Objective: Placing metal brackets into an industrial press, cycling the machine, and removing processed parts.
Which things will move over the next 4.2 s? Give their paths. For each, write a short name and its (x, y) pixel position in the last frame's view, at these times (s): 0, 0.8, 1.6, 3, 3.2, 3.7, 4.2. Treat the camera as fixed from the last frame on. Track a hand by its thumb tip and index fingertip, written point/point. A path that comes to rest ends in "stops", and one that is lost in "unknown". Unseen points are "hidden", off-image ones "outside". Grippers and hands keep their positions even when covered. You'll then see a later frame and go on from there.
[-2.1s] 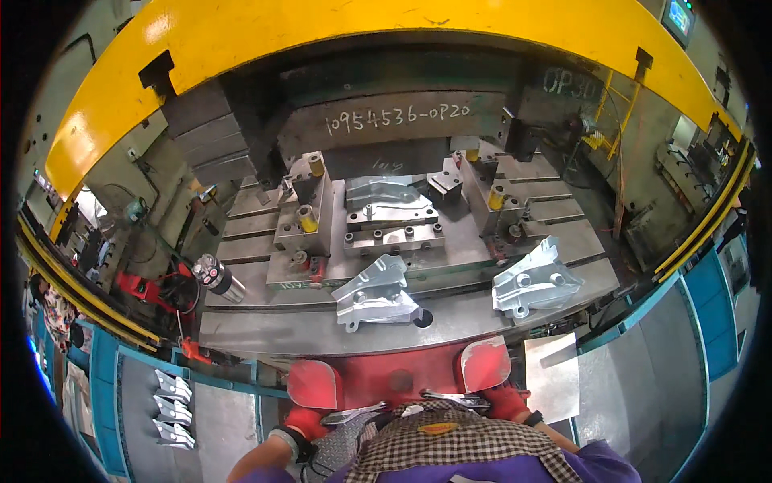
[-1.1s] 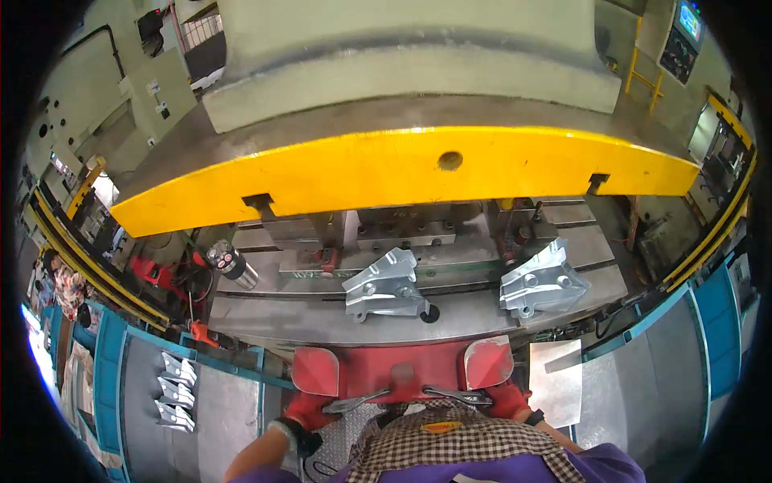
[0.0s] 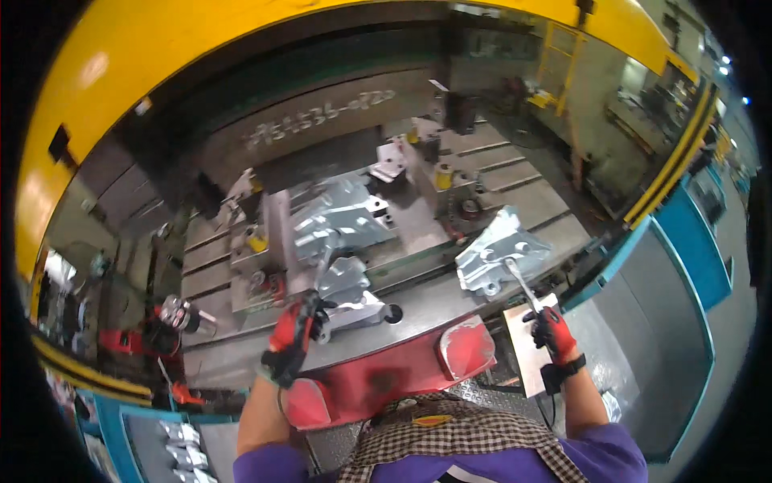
metal magnetic pickup tool: (318, 278) (321, 367) (343, 427) (331, 381) (310, 249) (312, 233) (321, 353)
metal magnetic pickup tool: (530, 296) (361, 222) (453, 393) (452, 380) (456, 351) (520, 300) (481, 285)
stamped silver metal bracket: (338, 221) (337, 302) (337, 302) (337, 302) (337, 302) (337, 302) hidden
stamped silver metal bracket: (501, 255) (329, 199) (316, 202) (316, 202) (316, 202) (322, 200) (328, 304)
stamped silver metal bracket: hidden (497, 254) (497, 254) (497, 254) (497, 254) (497, 254) (441, 236)
left hand: (309, 304)/(323, 301) (313, 400)/(325, 395) (336, 445)/(329, 424) (320, 397)/(316, 374) (310, 287)/(310, 268) (308, 258)/(320, 259) (317, 387)/(324, 378)
right hand: (542, 310)/(530, 320) (367, 225)/(359, 238) (477, 401)/(467, 382) (473, 392)/(465, 376) (478, 374)/(470, 367) (534, 317)/(522, 327) (499, 304)/(493, 306)

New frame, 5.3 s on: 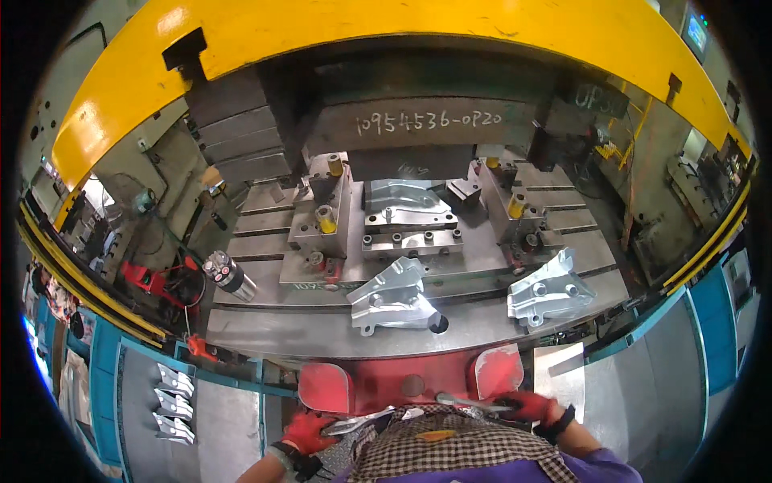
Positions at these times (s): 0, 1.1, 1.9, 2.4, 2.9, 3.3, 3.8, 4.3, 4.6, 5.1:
metal magnetic pickup tool: (355, 423) (355, 416) (403, 226) (372, 307) (361, 345) (360, 389) (356, 417) (359, 414) (358, 413) (360, 422)
metal magnetic pickup tool: (475, 406) (464, 404) (531, 365) (559, 333) (437, 239) (429, 234) (475, 410) (465, 404) stops
stamped silver metal bracket: (403, 197) (403, 197) (403, 197) (398, 258) (391, 296) stops
stamped silver metal bracket: (549, 291) (549, 291) (549, 291) (549, 286) (411, 199) (399, 198) (405, 203) (405, 203) (405, 203) hidden
left hand: (340, 440)/(341, 416) (341, 426)/(341, 406) (390, 243)/(393, 238) (356, 337)/(371, 341) (351, 381)/(361, 372) (347, 417)/(354, 406) (342, 432)/(344, 410) (341, 430)/(339, 411) (344, 428)/(343, 409) (348, 440)/(343, 417)
right hand: (497, 415)/(488, 397) (484, 411)/(484, 392) (534, 390)/(526, 385) (567, 351)/(554, 358) (451, 248)/(441, 252) (434, 248)/(446, 247) (493, 425)/(495, 402) (485, 413)/(485, 395) stops

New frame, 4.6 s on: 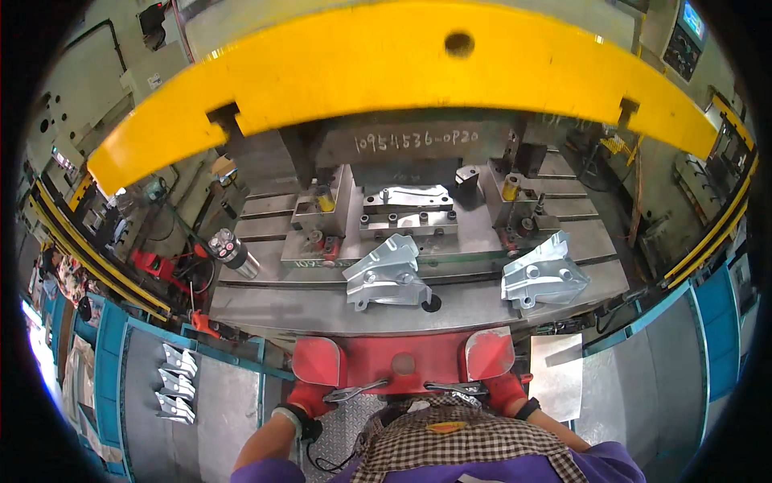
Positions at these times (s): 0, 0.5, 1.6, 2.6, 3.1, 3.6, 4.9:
metal magnetic pickup tool: (352, 391) (352, 399) (369, 260) (362, 360) (352, 399) (351, 394) (393, 203)
metal magnetic pickup tool: (460, 388) (461, 389) (557, 323) (421, 206) (471, 395) (460, 389) (500, 357)
stamped silver metal bracket: (404, 192) hidden (404, 210) (389, 275) stops
stamped silver metal bracket: (543, 273) (543, 273) (547, 274) (404, 182) stops
left hand: (337, 405)/(338, 386) (339, 416)/(337, 393) (356, 284)/(365, 289) (341, 386)/(348, 381) (335, 412)/(338, 393) (334, 405)/(335, 384) (375, 225)/(381, 213)
right hand: (478, 396)/(478, 377) (480, 398)/(481, 379) (566, 338)/(550, 346) (423, 212)/(438, 219) (492, 410)/(489, 386) (480, 398)/(477, 378) (505, 386)/(503, 377)

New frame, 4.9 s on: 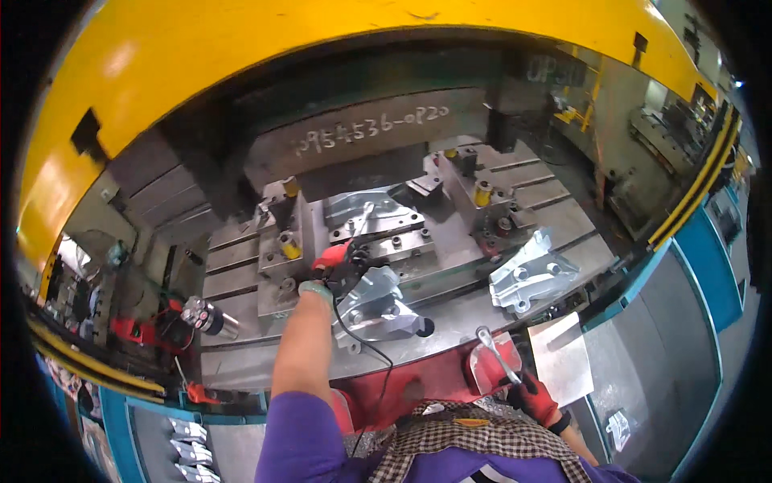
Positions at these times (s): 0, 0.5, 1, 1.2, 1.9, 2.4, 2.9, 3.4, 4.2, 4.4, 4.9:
metal magnetic pickup tool: (358, 233) (351, 271) (353, 358) (347, 359) (363, 441) (366, 431) (364, 431) (350, 380) (345, 262) (344, 332) (357, 364)
metal magnetic pickup tool: (503, 361) (551, 318) (450, 267) (402, 248) (481, 391) (475, 399) (469, 399) (478, 398) (549, 315) (544, 311) (407, 244)
stamped silver metal bracket: (363, 208) (370, 224) (365, 311) (363, 312) (371, 315) (371, 315) (371, 315) (371, 315) (371, 315) (371, 315) hidden
stamped silver metal bracket: (531, 273) (529, 272) (414, 223) (367, 211) (361, 213) (361, 213) (361, 213) (361, 213) (365, 216) (365, 272) (370, 309)
stamped silver metal bracket: hidden hidden (527, 272) (527, 272) (527, 272) (527, 272) (527, 272) (527, 272) (527, 272) (523, 269) (374, 209)
left hand: (344, 260)/(348, 246) (333, 304)/(342, 299) (347, 392)/(360, 386) (345, 397)/(356, 389) (354, 460)/(346, 439) (350, 448)/(346, 429) (351, 447)/(347, 426) (339, 396)/(339, 380) (331, 288)/(346, 290) (329, 362)/(346, 364) (349, 401)/(354, 396)
right hand: (515, 387)/(511, 379) (564, 329)/(550, 340) (471, 280)/(461, 292) (424, 247)/(412, 257) (506, 401)/(492, 387) (493, 404)/(487, 386) (490, 403)/(485, 384) (497, 409)/(494, 388) (563, 327)/(547, 340) (562, 326)/(544, 338) (423, 247)/(411, 259)

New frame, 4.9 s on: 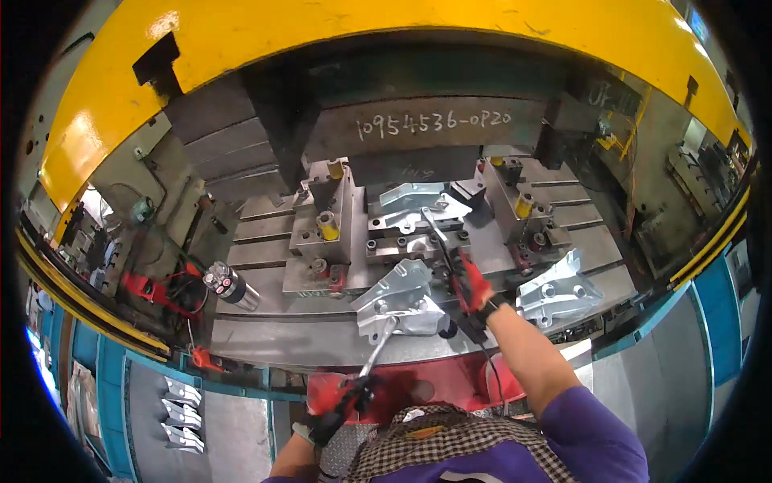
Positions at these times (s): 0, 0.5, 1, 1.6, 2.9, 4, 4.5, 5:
metal magnetic pickup tool: (375, 354) (371, 414) (366, 424) (366, 421) (391, 228) (358, 383) (371, 434) (366, 429)
metal magnetic pickup tool: (444, 244) (447, 253) (480, 413) (475, 408) (560, 342) (421, 227) (502, 372) (482, 407)
stamped silver metal bracket: (417, 204) (401, 201) (401, 201) hidden (409, 204) (396, 301) stops
stamped silver metal bracket: (558, 291) (558, 291) (558, 291) (558, 291) (558, 291) (403, 203) stops
left hand: (360, 390)/(366, 386) (351, 440)/(355, 420) (350, 437)/(349, 416) (350, 433)/(349, 412) (392, 251)/(399, 245) (347, 415)/(352, 404) (351, 449)/(355, 427) (348, 441)/(351, 420)
right hand: (459, 249)/(445, 259) (457, 272)/(456, 266) (504, 419)/(502, 397) (495, 413)/(495, 395) (571, 363)/(557, 369) (428, 233)/(435, 241) (513, 388)/(503, 371) (499, 415)/(495, 395)

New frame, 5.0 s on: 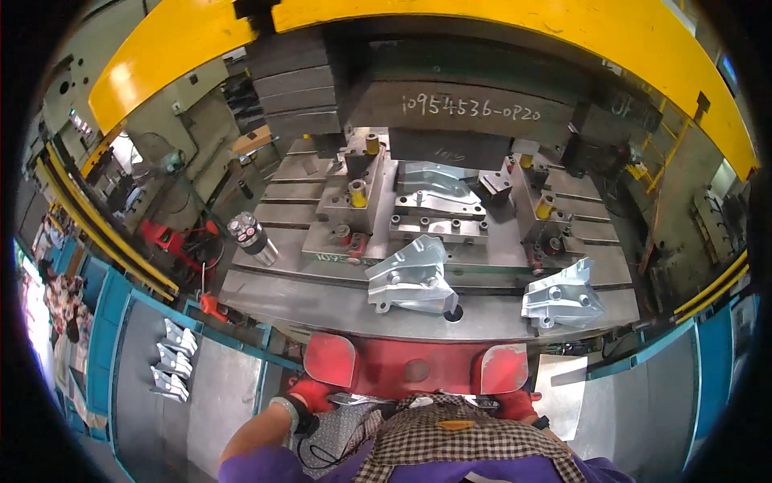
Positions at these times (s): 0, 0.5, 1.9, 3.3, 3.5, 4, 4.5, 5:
metal magnetic pickup tool: (357, 400) (357, 399) (410, 222) (352, 402) (353, 399) (359, 393) (353, 397) (361, 381)
metal magnetic pickup tool: (474, 401) (470, 400) (571, 348) (495, 370) (480, 401) (477, 399) (475, 398) (481, 404)
stamped silver metal bracket: (434, 181) hidden (443, 192) (416, 277) stops
stamped silver metal bracket: (562, 297) (562, 297) (570, 295) (439, 182) stops
left hand: (337, 408)/(345, 388) (338, 408)/(346, 386) (387, 242)/(399, 249) (334, 415)/(342, 395) (334, 409)/(341, 390) (338, 400)/(352, 382) (338, 403)/(346, 381) (331, 386)/(340, 373)
right hand: (489, 412)/(489, 392) (489, 408)/(488, 389) (578, 361)/(563, 368) (507, 376)/(500, 360) (497, 420)/(496, 393) (496, 405)/(497, 382) (492, 407)/(491, 391) (498, 417)/(497, 396)

